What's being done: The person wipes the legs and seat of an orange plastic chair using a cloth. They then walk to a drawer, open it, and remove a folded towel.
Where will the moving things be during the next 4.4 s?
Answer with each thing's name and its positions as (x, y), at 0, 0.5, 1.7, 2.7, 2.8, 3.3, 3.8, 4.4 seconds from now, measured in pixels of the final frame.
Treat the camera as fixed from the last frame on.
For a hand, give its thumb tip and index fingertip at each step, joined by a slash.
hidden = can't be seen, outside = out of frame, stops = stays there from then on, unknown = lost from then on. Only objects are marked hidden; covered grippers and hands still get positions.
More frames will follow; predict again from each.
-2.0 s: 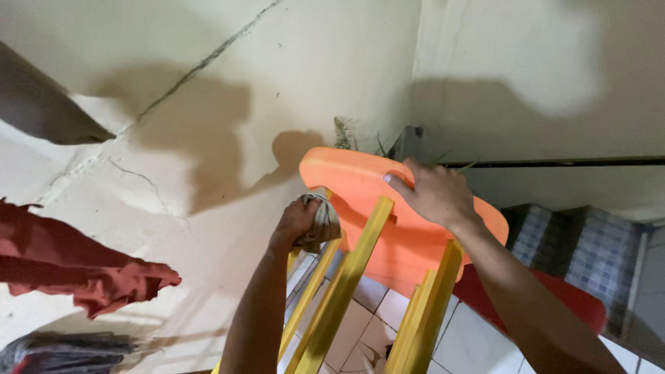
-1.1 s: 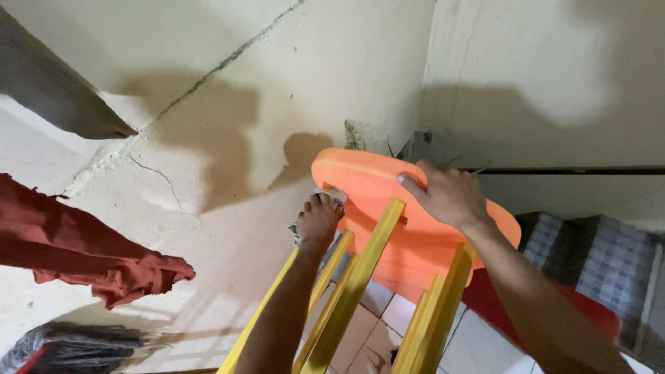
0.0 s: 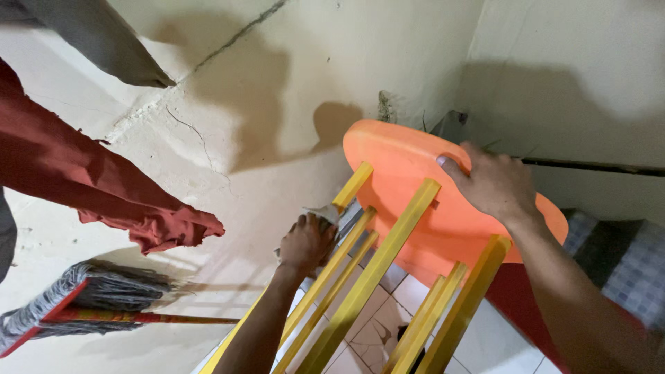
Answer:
grey cleaning cloth: (318, 224) (351, 178) (248, 326) (228, 326) (213, 367) outside outside (323, 344)
left hand: (336, 229)/(314, 221) (364, 182)/(344, 173) (254, 328)/(237, 319) (231, 320)/(224, 311) (212, 357)/(206, 344) outside outside (344, 357)/(312, 332)
right hand: (442, 162)/(467, 160) (444, 160)/(470, 156) (334, 313)/(338, 287) (337, 313)/(337, 288) (337, 319)/(337, 293) outside/(365, 350) (391, 354)/(401, 349) (392, 351)/(411, 369)

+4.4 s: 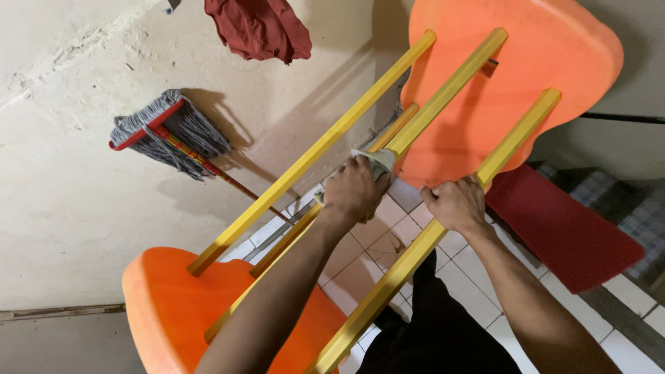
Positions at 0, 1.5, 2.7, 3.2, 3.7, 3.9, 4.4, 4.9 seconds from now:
grey cleaning cloth: (369, 169) (368, 173) (315, 225) (373, 156) (396, 126) (355, 172) (378, 145) (400, 104)
left hand: (389, 176)/(358, 164) (386, 183)/(355, 178) (286, 222)/(288, 222) (334, 230)/(303, 189) (316, 229)/(298, 185) (318, 228)/(300, 183) (319, 224)/(300, 182) (321, 219)/(303, 181)
right hand: (423, 189)/(437, 207) (425, 188)/(440, 207) (304, 241)/(305, 215) (361, 170)/(347, 161) (373, 149)/(374, 138) (340, 196)/(338, 183) (356, 170)/(354, 158) (380, 129)/(375, 121)

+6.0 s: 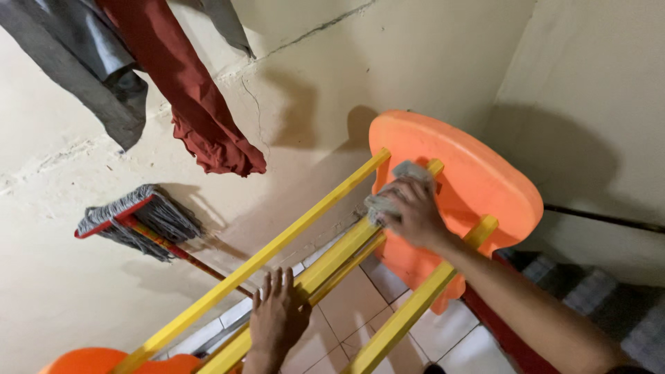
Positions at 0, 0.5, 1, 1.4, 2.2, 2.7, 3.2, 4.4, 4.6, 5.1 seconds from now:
grey cleaning cloth: (399, 189) (380, 205) (364, 223) (412, 192) (411, 141) (404, 146) (406, 148) (394, 133) (429, 134) (459, 159)
left hand: (304, 298)/(286, 266) (328, 272)/(313, 252) (345, 269)/(324, 248) (352, 264)/(330, 245) (362, 204)/(340, 211) (358, 204)/(342, 217) stops
right hand: (380, 217)/(382, 196) (370, 240)/(370, 210) (364, 259)/(354, 235) (419, 200)/(407, 187) (416, 151)/(412, 156) (418, 157)/(414, 163) (423, 166)/(419, 168) (407, 144)/(395, 145) (447, 152)/(429, 152) (467, 183)/(461, 180)

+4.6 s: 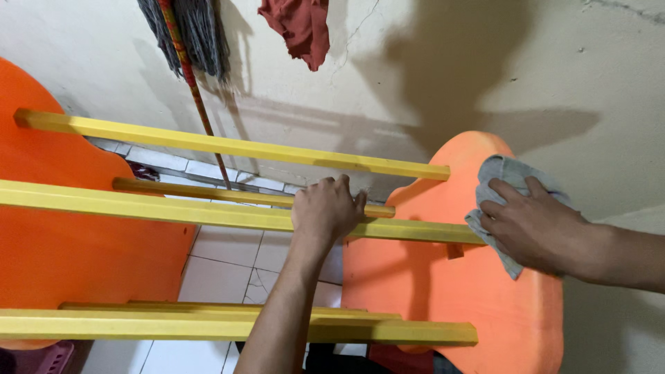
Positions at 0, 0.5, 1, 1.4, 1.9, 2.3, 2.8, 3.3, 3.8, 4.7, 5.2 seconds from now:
grey cleaning cloth: (508, 203) (508, 256) (474, 271) (470, 272) (474, 269) (463, 273) (469, 267) (480, 265) (483, 266) (510, 305) (524, 314)
left hand: (365, 194)/(342, 191) (366, 194)/(344, 190) (368, 196)/(349, 192) (372, 202)/(354, 199) (373, 203)/(355, 204) (375, 204)/(357, 204) (375, 200)/(355, 202) (373, 199)/(356, 201) stops
right hand: (505, 239)/(486, 220) (490, 285)/(486, 277) (471, 306)/(468, 302) (477, 312)/(459, 305) (470, 310)/(468, 308) (457, 303)/(450, 294) (447, 297)/(452, 293) (453, 292)/(456, 288) (456, 292)/(457, 284) (480, 335)/(474, 316) (483, 339)/(481, 317)

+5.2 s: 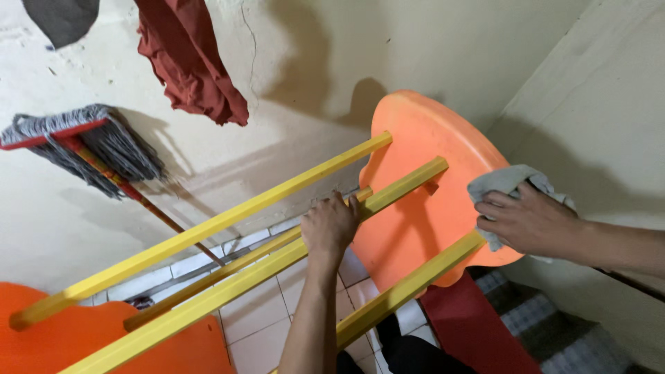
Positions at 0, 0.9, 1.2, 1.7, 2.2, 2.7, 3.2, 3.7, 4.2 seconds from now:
grey cleaning cloth: (512, 197) (485, 157) (509, 196) (500, 176) (417, 125) (505, 171) (403, 124) (482, 174) (425, 135)
left hand: (354, 196)/(339, 204) (355, 196)/(338, 205) (351, 194)/(337, 204) (350, 199)/(332, 202) (379, 189)/(357, 195) (380, 190)/(357, 197) (375, 188)/(356, 196) stops
right hand: (499, 235)/(487, 221) (469, 198)/(459, 177) (491, 229)/(479, 207) (484, 216)/(472, 194) (404, 128)/(393, 114) (498, 205)/(478, 186) (394, 119)/(383, 111) (478, 194)/(457, 175) (414, 140)/(399, 126)

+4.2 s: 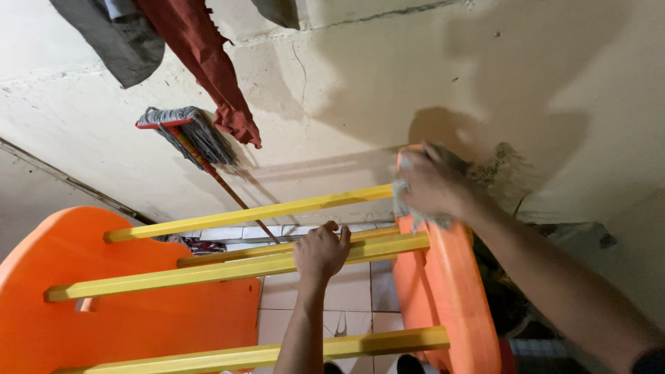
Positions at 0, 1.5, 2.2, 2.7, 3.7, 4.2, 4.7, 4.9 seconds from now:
grey cleaning cloth: (421, 192) (426, 178) (412, 177) (421, 203) (413, 156) (423, 188) (435, 254) (430, 247)
right hand: (403, 194)/(399, 174) (403, 195)/(408, 189) (396, 169)/(396, 159) (409, 201)/(406, 185) (391, 168)/(393, 160) (410, 187)/(409, 178) (427, 264)/(418, 241) (422, 251)/(418, 228)

